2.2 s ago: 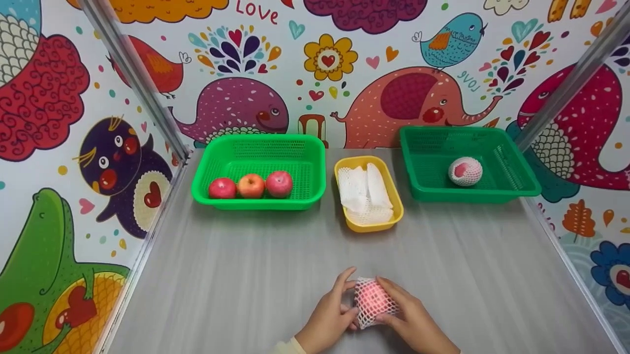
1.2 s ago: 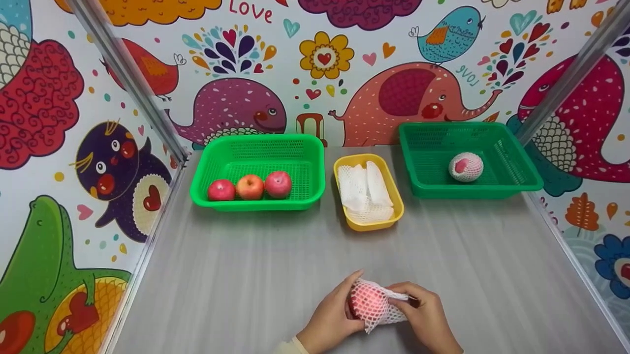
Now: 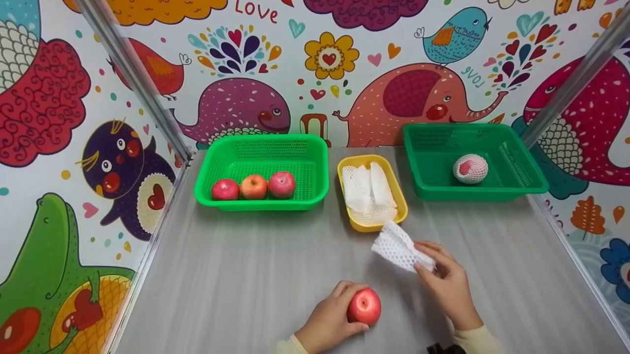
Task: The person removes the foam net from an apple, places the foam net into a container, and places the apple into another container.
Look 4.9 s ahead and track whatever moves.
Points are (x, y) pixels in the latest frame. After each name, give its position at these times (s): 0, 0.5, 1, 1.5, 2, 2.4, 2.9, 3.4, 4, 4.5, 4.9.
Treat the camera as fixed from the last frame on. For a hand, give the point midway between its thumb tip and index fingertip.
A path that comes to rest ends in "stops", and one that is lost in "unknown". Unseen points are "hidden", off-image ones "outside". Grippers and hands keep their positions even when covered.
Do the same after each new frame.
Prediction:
red apple: (364, 307) (365, 307) (364, 307) (364, 307) (363, 307) (364, 306) (364, 307) (364, 306) (338, 275) (274, 207) (254, 182)
white foam net: (401, 248) (386, 189) (372, 192) (372, 192) (372, 190) (370, 189) (371, 187) stops
left hand: (369, 312) (370, 312) (370, 312) (369, 312) (370, 313) (371, 312) (371, 312) (370, 311) (341, 279) (279, 211) (258, 186)
right hand: (415, 257) (401, 195) (356, 206) (352, 215) (355, 220) (351, 212) (351, 197) (348, 205) stops

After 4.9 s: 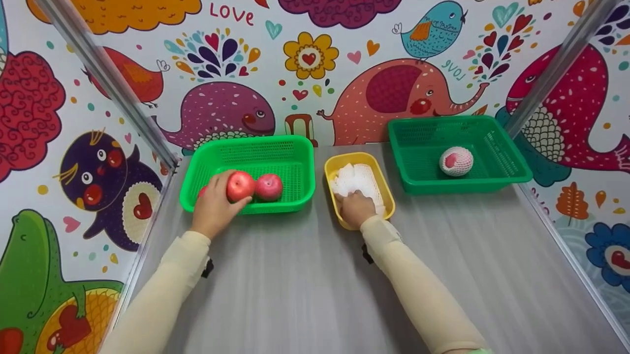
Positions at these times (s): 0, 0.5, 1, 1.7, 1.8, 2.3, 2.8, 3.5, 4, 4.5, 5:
red apple: (239, 186) (224, 164) (222, 174) (225, 178) stops
left hand: (243, 190) (225, 166) (220, 177) (221, 178) (220, 177) (223, 212) (295, 314) (298, 317) stops
right hand: (337, 205) (336, 205) (336, 204) (336, 203) (337, 203) (338, 202) (340, 199) (423, 151) (444, 165) (458, 159) (467, 154)

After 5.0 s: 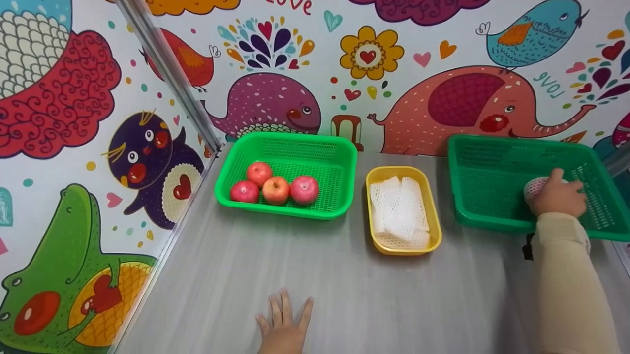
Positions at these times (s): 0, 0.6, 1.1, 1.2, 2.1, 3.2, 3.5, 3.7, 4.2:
pinkish-red apple: (541, 193) (541, 193) (541, 190) (540, 190) (537, 209) (387, 300) (386, 304) (380, 306) (366, 310)
white foam net: (539, 192) (539, 192) (540, 189) (539, 189) (537, 212) (391, 304) (391, 308) (392, 313) (396, 314)
left hand: (315, 335) (315, 334) (316, 333) (314, 332) (325, 317) (370, 295) (374, 303) (376, 310) (372, 315)
right hand: (545, 190) (542, 192) (550, 191) (547, 189) (546, 211) (405, 294) (403, 301) (400, 309) (399, 307)

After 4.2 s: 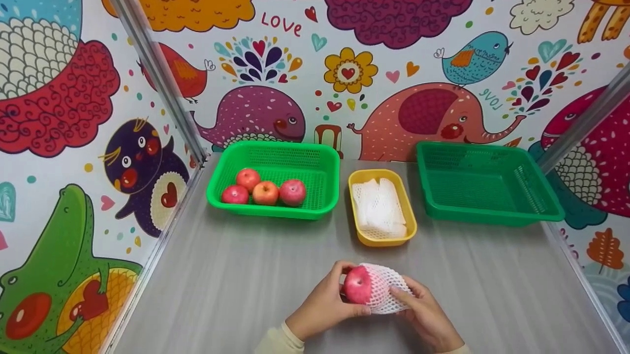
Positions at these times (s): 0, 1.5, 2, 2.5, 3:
pinkish-red apple: (361, 285) (346, 295) (327, 229) (283, 162) hidden
white foam net: (385, 290) (379, 206) (378, 206) (377, 208) hidden
left hand: (365, 291) (352, 294) (327, 231) (285, 165) unknown
right hand: (387, 286) (381, 225) stops

